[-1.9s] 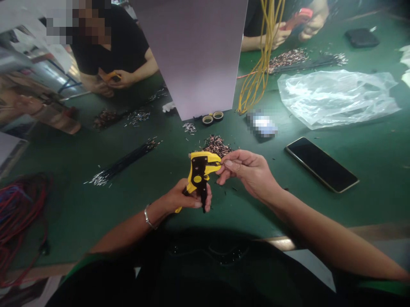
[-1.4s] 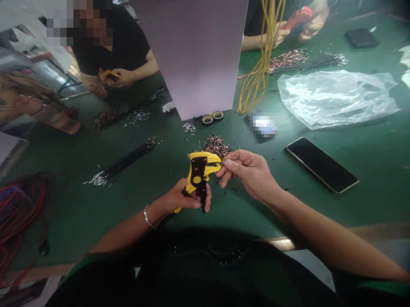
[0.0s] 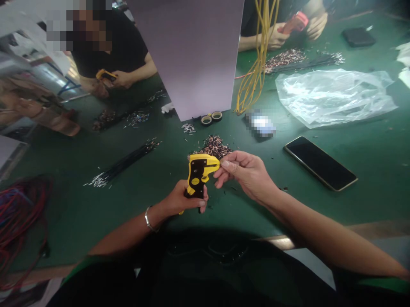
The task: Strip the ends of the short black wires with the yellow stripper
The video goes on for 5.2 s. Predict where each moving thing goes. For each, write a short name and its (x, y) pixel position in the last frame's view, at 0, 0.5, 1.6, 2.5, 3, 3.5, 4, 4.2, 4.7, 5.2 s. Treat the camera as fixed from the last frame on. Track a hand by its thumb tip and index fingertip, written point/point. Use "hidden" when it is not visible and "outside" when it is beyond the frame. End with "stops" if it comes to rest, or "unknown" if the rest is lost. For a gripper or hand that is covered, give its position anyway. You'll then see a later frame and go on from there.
yellow wire stripper: (197, 179) (197, 180) (189, 168) (187, 165) (186, 165) (188, 170) (196, 178) (198, 179) stops
short black wire: (220, 165) (221, 167) (218, 165) (206, 183) (205, 183) (213, 175) (214, 174) (212, 177) (210, 180) (208, 181)
left hand: (207, 204)/(205, 198) (209, 204)/(205, 200) (202, 192)/(203, 186) (205, 190)/(203, 183) (202, 189)/(201, 182) (203, 194)/(204, 183) (209, 201)/(211, 192) (211, 202)/(212, 195) (210, 204)/(213, 194) (210, 205)/(212, 198)
right hand: (221, 162)/(224, 167) (222, 164)/(225, 168) (221, 165)/(222, 166) (210, 185)/(206, 189) (208, 186)/(208, 187) (217, 177)/(218, 180) (219, 176)/(218, 184) (215, 180)/(215, 188) (214, 185)/(210, 188) (215, 189)/(206, 189)

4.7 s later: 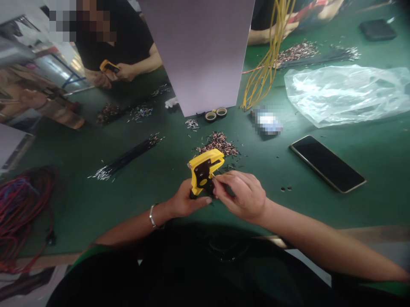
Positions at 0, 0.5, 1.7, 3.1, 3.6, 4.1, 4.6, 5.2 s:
left hand: (212, 200)/(215, 190) (212, 201)/(214, 195) (215, 198)/(211, 200) (215, 202)/(213, 198) (215, 201)/(211, 200) (216, 199)/(209, 204) (216, 198)/(206, 206) (212, 193)/(211, 191)
right hand: (217, 182)/(213, 185) (218, 186)/(209, 185) (218, 184)/(215, 188) (217, 186)/(214, 188) (216, 189)/(215, 190) (216, 188)/(215, 193) (216, 187)/(214, 190) (222, 175)/(221, 180)

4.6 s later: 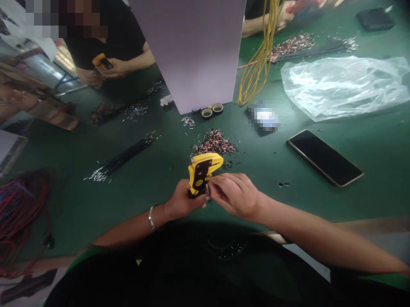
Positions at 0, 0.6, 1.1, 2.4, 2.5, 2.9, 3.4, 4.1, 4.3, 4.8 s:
yellow wire stripper: (200, 179) (193, 172) (193, 167) (194, 171) (193, 172) (195, 179) (196, 185) (196, 174) (195, 172) (193, 169)
short black wire: (208, 180) (212, 170) (214, 164) (176, 132) (166, 137) (131, 150) hidden hidden hidden hidden
short black wire: hidden hidden hidden hidden hidden hidden hidden (132, 144) (160, 136) (225, 138)
left hand: (212, 197)/(203, 205) (209, 192)/(208, 189) (204, 191)/(206, 181) (202, 196)/(208, 188) (202, 196)/(208, 188) (204, 197)/(207, 188) (203, 196)/(207, 189) (203, 197)/(207, 188) (203, 198)/(207, 189) (201, 195)/(207, 185)
right hand: (212, 185)/(210, 188) (218, 173)/(217, 178) (214, 163)/(218, 167) (177, 133)/(176, 134) (169, 138)/(168, 140) (139, 149)/(137, 151) (141, 152)/(145, 156) (140, 146)/(139, 147) (165, 139)/(164, 141) (215, 167)/(218, 166)

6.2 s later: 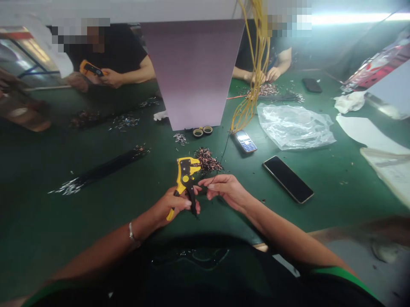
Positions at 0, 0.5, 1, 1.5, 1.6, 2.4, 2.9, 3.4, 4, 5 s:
yellow wire stripper: (186, 180) (186, 185) (180, 179) (181, 179) (181, 180) (176, 175) (179, 177) (181, 179) stops
short black wire: (222, 158) (221, 169) (235, 166) (220, 181) (215, 182) (216, 181) (214, 182) (215, 188) (215, 191) (217, 190)
left hand: (189, 205)/(198, 192) (196, 212)/(202, 202) (191, 204)/(197, 194) (188, 205)/(195, 196) (186, 207)/(195, 197) (186, 202)/(191, 187) (188, 204)/(194, 189) (191, 204)/(195, 189) (192, 200)/(192, 193) (194, 199)/(190, 197)
right hand: (207, 188)/(206, 186) (200, 180)/(199, 183) (209, 183)/(208, 185) (221, 188)/(217, 187) (216, 189)/(209, 183) (220, 184)/(211, 182) (220, 186)/(210, 184) (218, 190)/(208, 188) (217, 193)/(206, 192) (218, 191)/(208, 192)

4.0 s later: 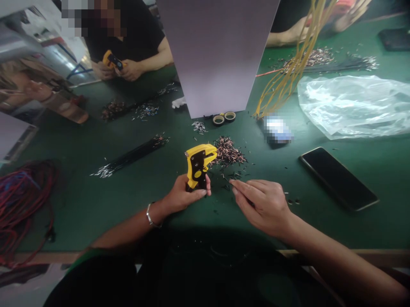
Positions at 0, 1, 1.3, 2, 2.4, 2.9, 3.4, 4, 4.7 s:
yellow wire stripper: (198, 172) (201, 171) (202, 172) (200, 172) (200, 169) (199, 176) (201, 181) stops
short black wire: (236, 187) (238, 186) (239, 186) (238, 191) (243, 183) (246, 175) stops
left hand: (209, 193)/(209, 185) (211, 192)/(207, 189) (211, 197)/(212, 187) (211, 191)/(205, 191) (207, 191)/(206, 187) (199, 206)/(211, 194) (199, 213)/(212, 204) (201, 212)/(210, 202) (206, 211)/(206, 206)
right hand: (238, 189)/(225, 186) (240, 186)/(227, 186) (240, 186)/(229, 186) (239, 192)/(227, 194) (244, 184)/(234, 186) (251, 179)/(247, 178) stops

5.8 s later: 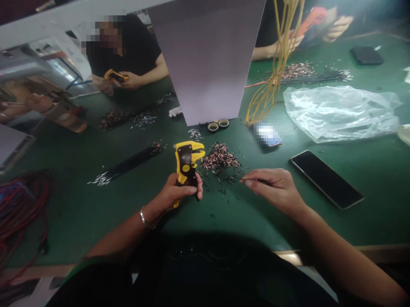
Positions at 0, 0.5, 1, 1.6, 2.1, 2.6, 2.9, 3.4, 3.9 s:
yellow wire stripper: (186, 168) (188, 169) (188, 166) (193, 174) (197, 180) (198, 181) (198, 182) (196, 180) (199, 185)
short black wire: (243, 180) (234, 195) (244, 182) (239, 182) (234, 190) (231, 194) (231, 195) (230, 195) (240, 181)
left hand: (198, 190)/(200, 183) (203, 191)/(201, 186) (201, 188)/(199, 181) (205, 201)/(208, 187) (208, 204)/(211, 189) (210, 201)/(209, 192) (210, 198)/(207, 196) (210, 196)/(202, 199) (202, 215)/(210, 204)
right hand: (245, 182)/(241, 187) (233, 195)/(229, 203) (246, 183)/(243, 189) (240, 182)/(241, 193) (234, 189)/(233, 203) (230, 193)/(230, 206) (228, 195)/(228, 209) (227, 194)/(223, 206) (240, 184)/(239, 188)

